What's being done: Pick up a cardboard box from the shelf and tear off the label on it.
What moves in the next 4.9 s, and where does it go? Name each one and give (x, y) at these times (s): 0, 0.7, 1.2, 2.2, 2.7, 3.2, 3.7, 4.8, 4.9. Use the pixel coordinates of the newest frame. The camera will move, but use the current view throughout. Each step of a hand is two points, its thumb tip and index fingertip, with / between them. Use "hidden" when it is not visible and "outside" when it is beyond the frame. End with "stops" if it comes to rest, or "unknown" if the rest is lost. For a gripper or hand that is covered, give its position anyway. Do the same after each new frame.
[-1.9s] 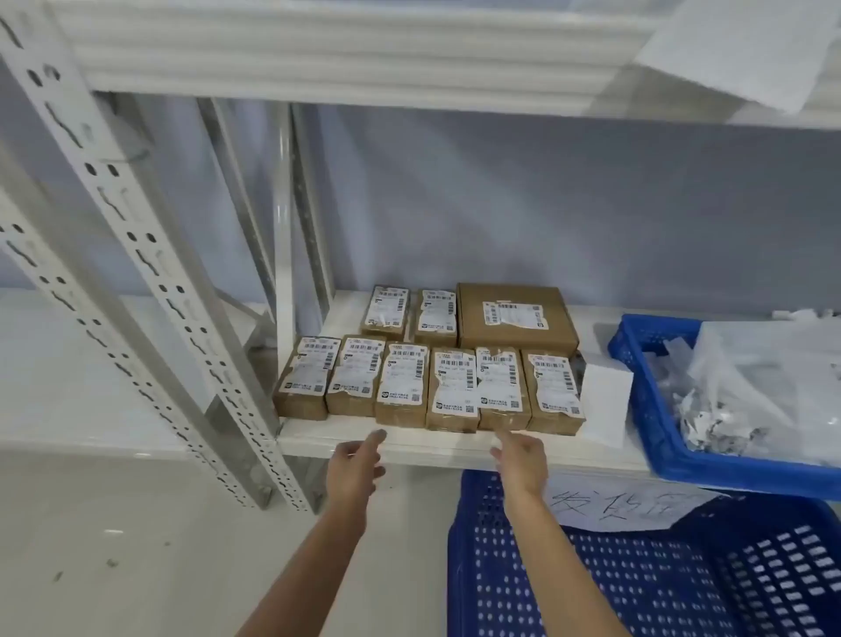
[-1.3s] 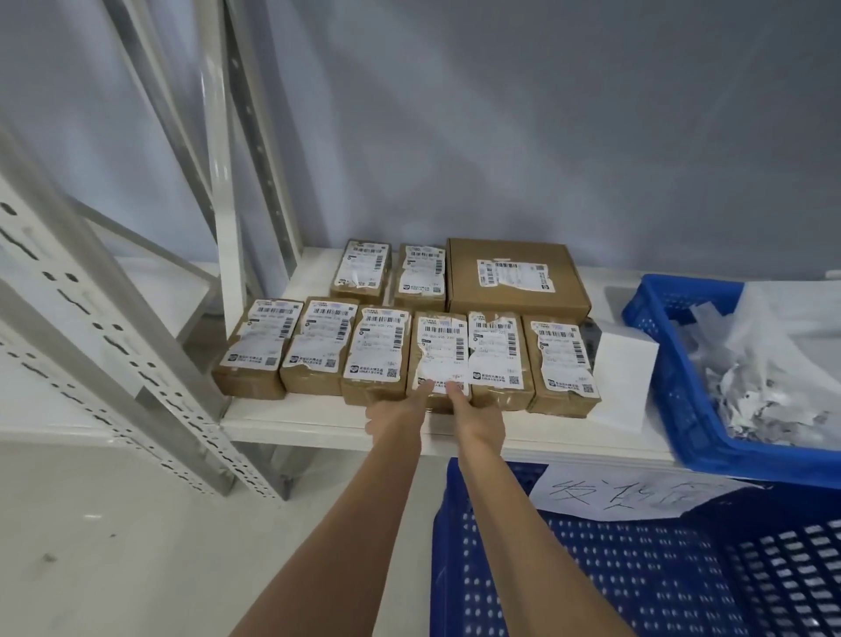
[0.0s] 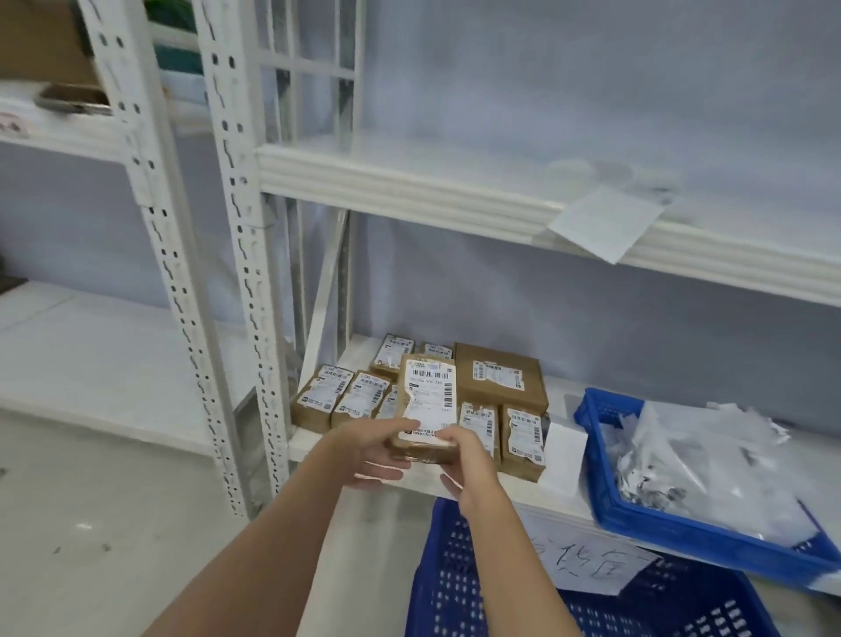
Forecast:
small cardboard box with white shipping label: (427, 406) (362, 500) (254, 558) (235, 505) (229, 516) (221, 503) (183, 514) (191, 532) (184, 535)
left hand: (423, 428)/(406, 451) (353, 542)/(337, 536) outside/(227, 577) outside/(219, 466) (194, 571)/(219, 480) (200, 564)/(204, 467) (165, 571)/(177, 475) (155, 585)/(165, 489) (156, 582)/(164, 492)
right hand: (433, 437)/(438, 441) (351, 527)/(371, 543) (241, 574)/(300, 555) (189, 558)/(203, 579) (196, 579)/(203, 592) (188, 563)/(196, 563) (135, 589)/(148, 580) (215, 569)/(195, 596) (214, 558)/(202, 597)

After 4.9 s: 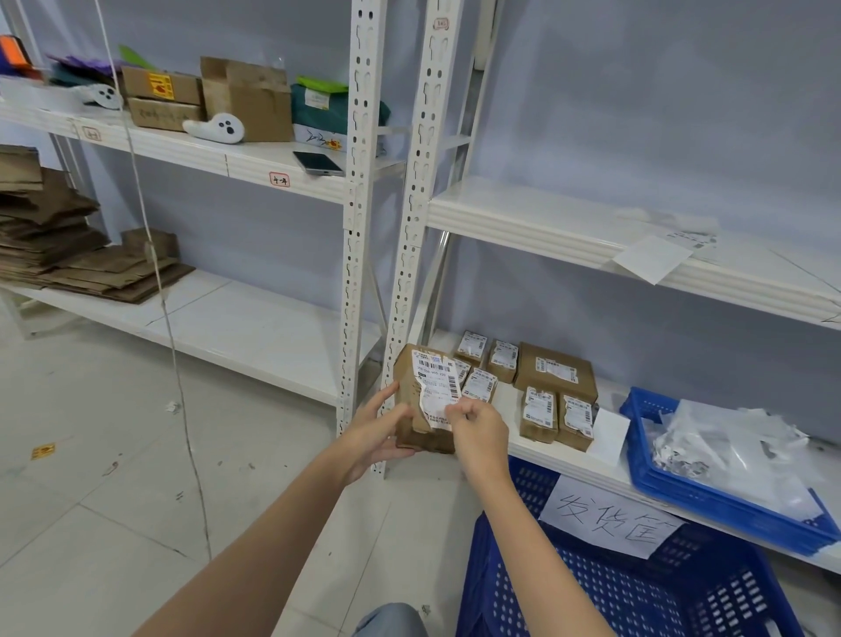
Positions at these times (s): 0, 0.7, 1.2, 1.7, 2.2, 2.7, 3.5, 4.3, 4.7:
small cardboard box with white shipping label: (426, 397) (428, 398) (433, 397) (432, 395) (433, 398) (435, 413) (434, 414) (436, 422) (435, 413)
left hand: (418, 413)/(404, 382) (418, 415)/(406, 384) (423, 412)/(408, 383) (422, 410)/(409, 381) (422, 414)/(409, 384) (425, 427)/(414, 395) (421, 428)/(412, 397) (437, 443)/(417, 410) (438, 439)/(406, 399)
right hand: (445, 405)/(443, 419) (435, 409)/(436, 419) (447, 413)/(446, 413) (437, 414)/(440, 415) (442, 415)/(444, 418) (457, 427)/(450, 432) (460, 429)/(454, 430) (458, 419)/(447, 434) (441, 428)/(442, 431)

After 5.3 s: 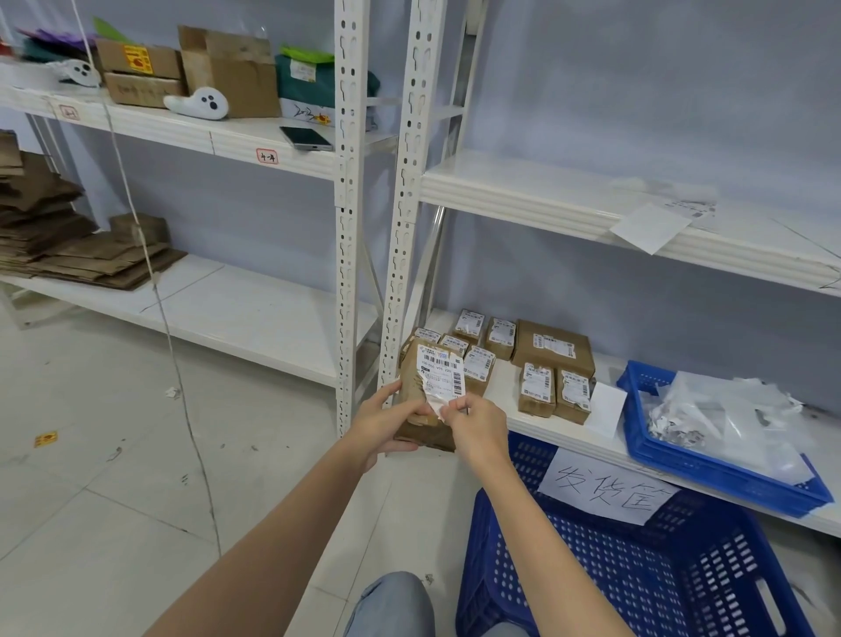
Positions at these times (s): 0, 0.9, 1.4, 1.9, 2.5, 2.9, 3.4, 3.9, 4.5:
small cardboard box with white shipping label: (432, 393) (424, 393) (428, 397) (422, 399) (427, 398) (416, 406) (420, 407) (430, 413) (431, 412)
left hand: (429, 412)/(407, 381) (426, 414)/(399, 384) (432, 415)/(406, 387) (422, 414)/(396, 390) (426, 416)/(402, 386) (413, 418)/(398, 395) (415, 420)/(404, 397) (428, 423)/(413, 401) (426, 423)/(414, 403)
right hand: (445, 403)/(444, 406) (440, 412)/(438, 413) (452, 406)/(452, 403) (434, 414)/(431, 414) (459, 408)/(450, 411) (450, 403)/(440, 414) (439, 425)/(433, 426) (462, 419)/(455, 422) (463, 422)/(455, 427)

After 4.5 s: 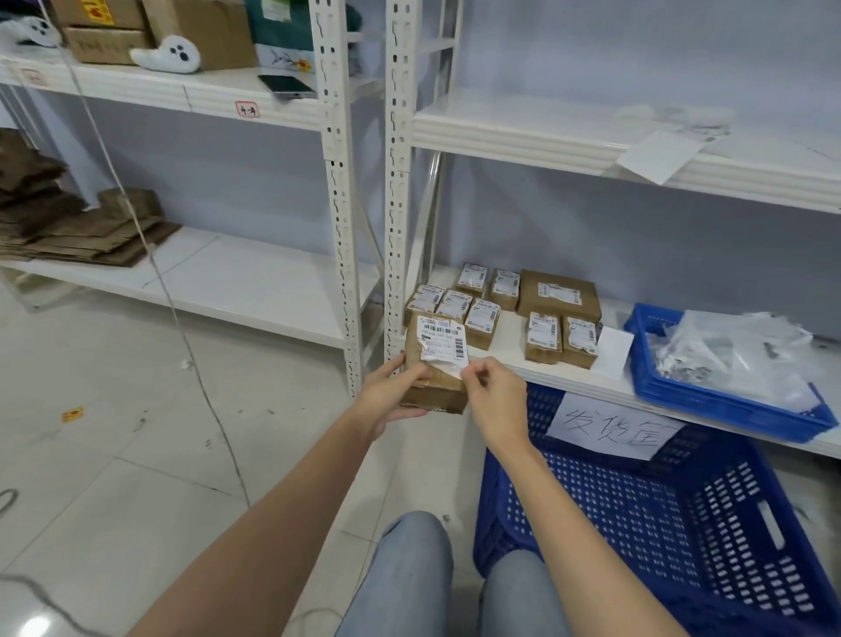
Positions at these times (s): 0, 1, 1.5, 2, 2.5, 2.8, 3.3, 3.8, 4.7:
left hand: (433, 372)/(420, 355) (443, 383)/(420, 356) (439, 379)/(418, 362) (443, 381)/(419, 360) (446, 384)/(422, 361) (434, 374)/(419, 359) (447, 383)/(419, 361) (445, 394)/(416, 362) (449, 401)/(422, 365)
right hand: (469, 369)/(461, 374) (452, 371)/(450, 378) (454, 369)/(452, 377) (464, 371)/(458, 376) (470, 375)/(462, 367) (466, 386)/(463, 377) (475, 374)/(466, 378) (484, 376)/(474, 380) (471, 383)/(467, 387)

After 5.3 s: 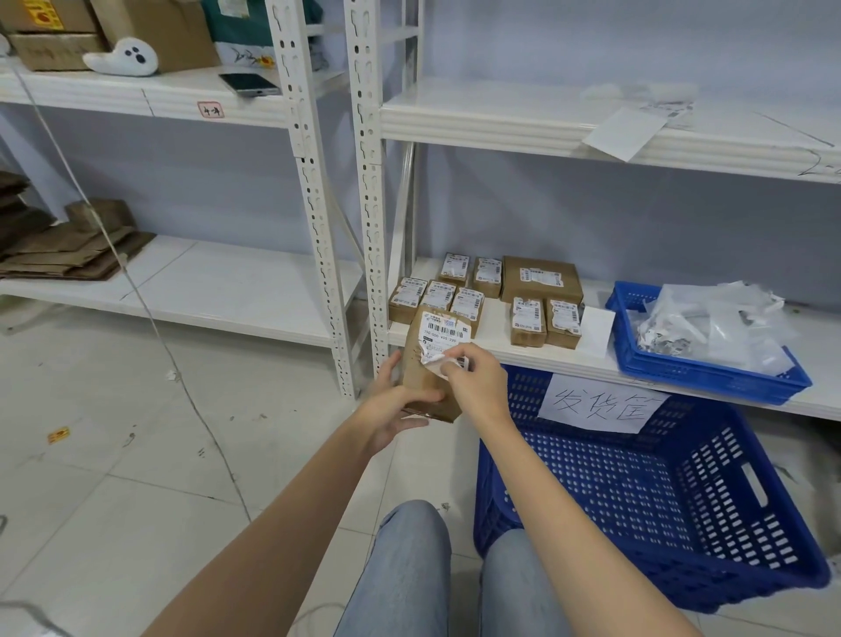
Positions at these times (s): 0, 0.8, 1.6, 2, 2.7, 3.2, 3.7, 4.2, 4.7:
small cardboard box with white shipping label: (435, 363) (435, 375) (443, 380) (445, 378) (434, 374) (435, 377) (436, 381) (433, 396) (455, 409)
left hand: (445, 400)/(407, 351) (428, 380)/(422, 371) (441, 389)/(417, 367) (442, 384)/(421, 367) (444, 388)/(416, 377) (440, 398)/(417, 376) (447, 415)/(400, 378) (431, 404)/(412, 397) (453, 418)/(424, 370)
right hand: (444, 362)/(437, 358) (452, 369)/(447, 367) (442, 370)/(447, 369) (461, 362)/(456, 364) (453, 374)/(453, 380) (469, 368)/(470, 373) (464, 363)/(464, 376) (454, 366)/(461, 360) (452, 362)/(438, 354)

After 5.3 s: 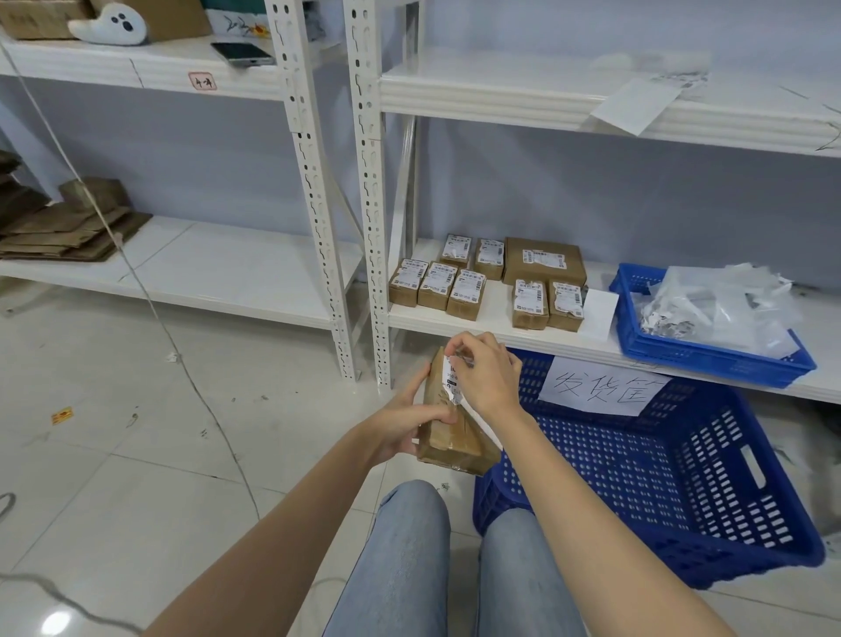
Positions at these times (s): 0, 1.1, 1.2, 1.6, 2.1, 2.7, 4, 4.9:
small cardboard box with white shipping label: (457, 412) (457, 420) (457, 423) (453, 411) (454, 409) (450, 406) (440, 394) (434, 397)
left hand: (459, 424)/(440, 368) (451, 425)/(437, 381) (449, 429)/(435, 382) (454, 424)/(424, 367) (454, 421)/(426, 371) (447, 416)/(423, 366) (443, 407)/(446, 401) (438, 406)/(441, 403)
right hand: (451, 352)/(443, 351) (460, 363)/(452, 369) (467, 361)/(458, 361) (432, 369)/(453, 377) (459, 377)/(460, 391) (449, 343)/(442, 374) (452, 365)/(449, 368) (436, 380)/(438, 383)

